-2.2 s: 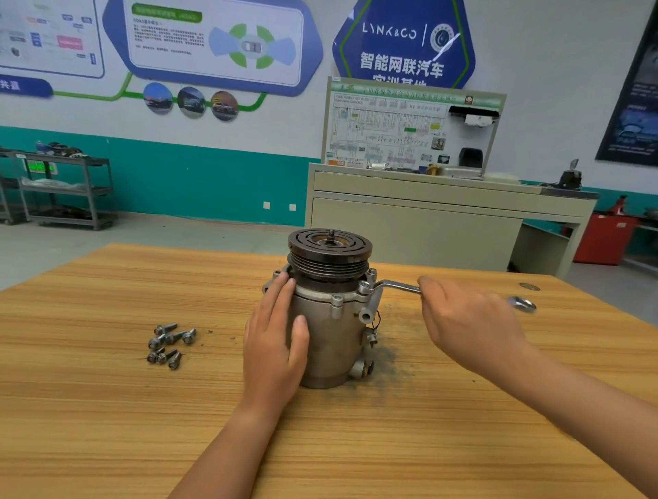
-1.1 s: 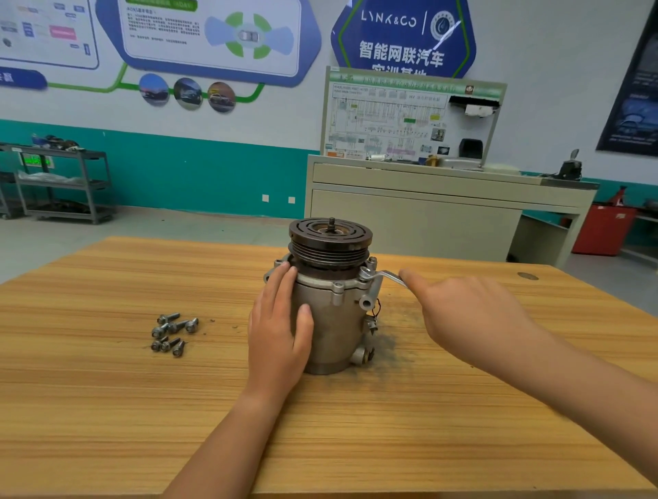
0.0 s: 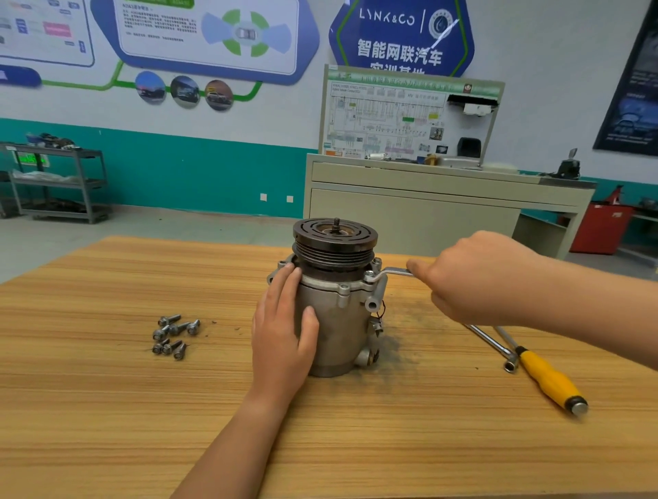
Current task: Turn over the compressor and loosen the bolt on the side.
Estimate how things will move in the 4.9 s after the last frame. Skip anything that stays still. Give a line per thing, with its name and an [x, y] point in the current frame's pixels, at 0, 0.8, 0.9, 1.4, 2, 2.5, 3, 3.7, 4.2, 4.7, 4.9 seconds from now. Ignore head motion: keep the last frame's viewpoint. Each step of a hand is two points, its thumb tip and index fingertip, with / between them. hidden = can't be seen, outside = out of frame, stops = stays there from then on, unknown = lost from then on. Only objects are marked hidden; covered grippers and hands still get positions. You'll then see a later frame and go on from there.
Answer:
silver offset ring wrench: [437, 277] [433, 231] [440, 248] [444, 284] [445, 286] [445, 279] [440, 279] [389, 253] [432, 290] [451, 277] [415, 257]
right hand: [423, 274]/[410, 263] [424, 240]/[419, 225] [432, 253]/[421, 237] [436, 283]/[413, 269] [431, 286]/[413, 271] [425, 278]/[416, 272] [408, 283]/[390, 256] [392, 249]/[380, 240] [428, 289]/[406, 273] [424, 276]/[418, 266] [417, 255]/[402, 251]

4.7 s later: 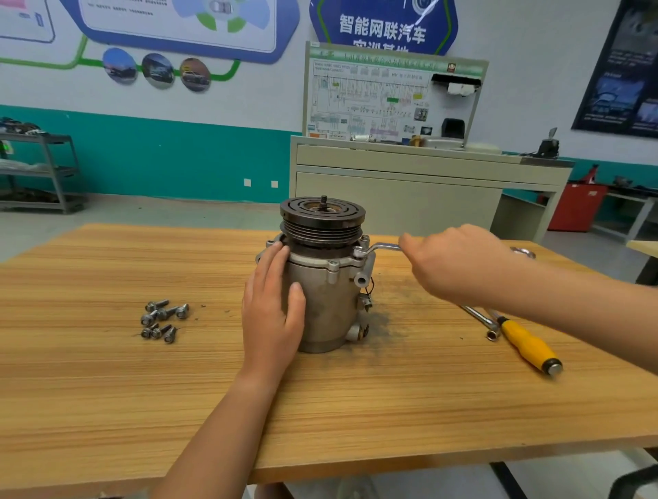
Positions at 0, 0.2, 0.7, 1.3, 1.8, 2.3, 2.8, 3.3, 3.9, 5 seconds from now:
silver offset ring wrench: [437, 250] [402, 233] [420, 229] [413, 263] [391, 227] [425, 223] [427, 265] [427, 252] [427, 261] [450, 222]
left hand: [295, 280]/[286, 241] [295, 279]/[286, 241] [295, 279]/[285, 241] [294, 282]/[286, 242] [293, 283]/[284, 243] [290, 283]/[283, 241] [283, 286]/[283, 244] [279, 302]/[285, 244] stops
right hand: [411, 250]/[406, 240] [404, 231]/[389, 227] [408, 233]/[407, 226] [420, 262]/[395, 255] [395, 228]/[378, 221] [414, 226]/[414, 226] [428, 263]/[397, 232] [416, 249]/[419, 262] [406, 262]/[384, 251] [438, 224]/[433, 237]

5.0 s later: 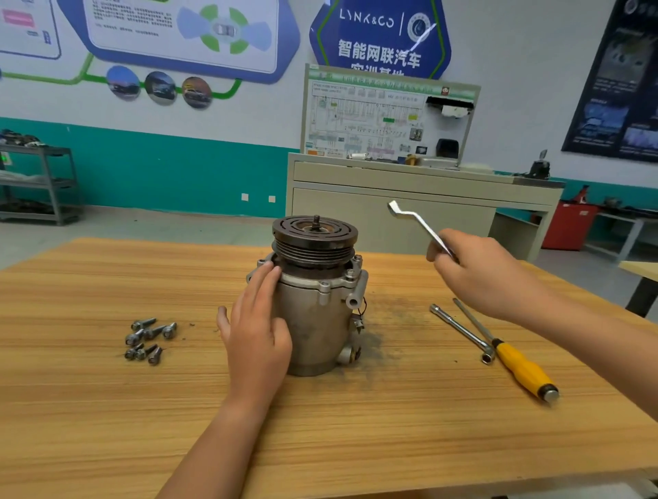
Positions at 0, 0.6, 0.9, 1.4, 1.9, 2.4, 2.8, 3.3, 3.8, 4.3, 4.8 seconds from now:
silver offset ring wrench: [442, 245] [404, 287] [380, 320] [418, 304] [425, 283] [417, 256] [409, 237] [426, 288] [412, 289] [431, 272] [380, 246]
left hand: [270, 321]/[274, 267] [406, 292]/[399, 246] [354, 308]/[367, 329] [246, 261]/[271, 268] [285, 299]/[262, 257] [288, 305]/[269, 261] [284, 305]/[267, 261] [276, 307]/[263, 265] [291, 311]/[277, 267] stops
right hand: [430, 246]/[425, 259] [370, 295]/[376, 301] [355, 330]/[371, 333] [393, 295]/[386, 317] [414, 276]/[394, 272] [417, 257]/[400, 244] [420, 239]/[405, 229] [424, 282]/[390, 256] [414, 295]/[374, 255] [393, 282]/[382, 251] [386, 250]/[372, 241]

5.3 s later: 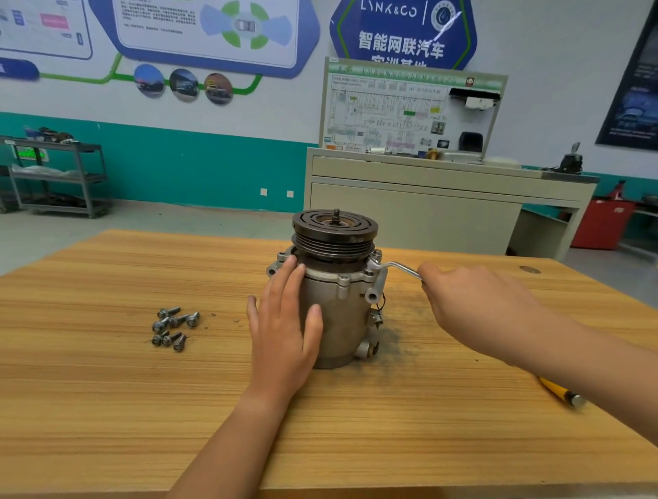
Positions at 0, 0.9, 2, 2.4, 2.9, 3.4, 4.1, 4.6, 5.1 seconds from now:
silver offset ring wrench: [437, 284] [408, 243] [449, 271] [389, 240] [455, 265] [441, 278] [447, 274] [447, 270] [444, 275]
right hand: [431, 280]/[425, 281] [417, 245]/[401, 239] [423, 274]/[406, 244] [397, 240]/[384, 236] [444, 266]/[433, 257] [437, 275]/[422, 280] [433, 269]/[401, 237] [410, 280]/[397, 252] [417, 271]/[421, 271]

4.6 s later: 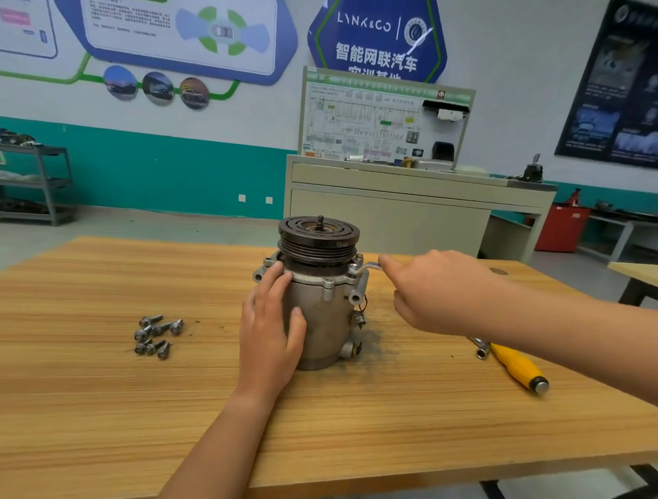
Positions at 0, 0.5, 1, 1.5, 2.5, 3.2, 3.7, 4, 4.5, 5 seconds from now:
silver offset ring wrench: [424, 271] [421, 275] [424, 260] [406, 222] [420, 278] [421, 260] [423, 257] [425, 266] [424, 266] [427, 251]
right hand: [390, 281]/[378, 255] [397, 273]/[400, 273] [396, 262]/[393, 254] [396, 224]/[392, 212] [407, 277]/[377, 241] [403, 270]/[382, 257] [404, 264]/[396, 265] [400, 265]/[397, 262] [405, 259]/[387, 253] [407, 250]/[379, 243]

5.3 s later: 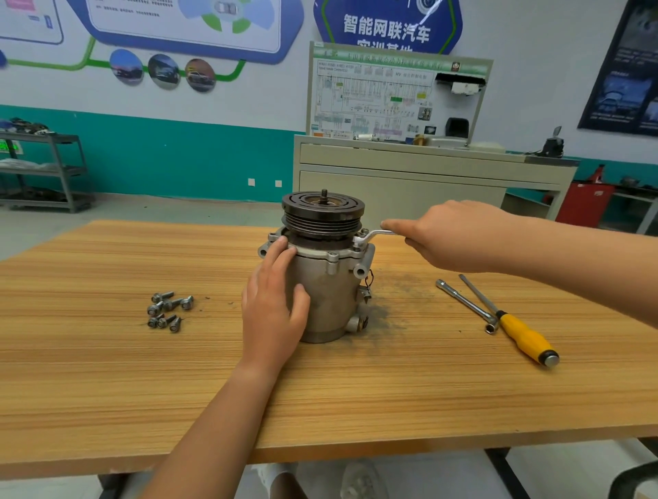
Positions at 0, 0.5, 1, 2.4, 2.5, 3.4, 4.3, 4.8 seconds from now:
silver offset ring wrench: [427, 231] [430, 236] [405, 223] [436, 258] [436, 254] [425, 255] [436, 237] [404, 224]
right hand: [408, 227]/[373, 213] [408, 232]/[377, 220] [411, 225]/[385, 216] [403, 263]/[391, 228] [402, 263]/[401, 236] [406, 253]/[408, 253] [404, 241]/[402, 235] [401, 225]/[396, 226]

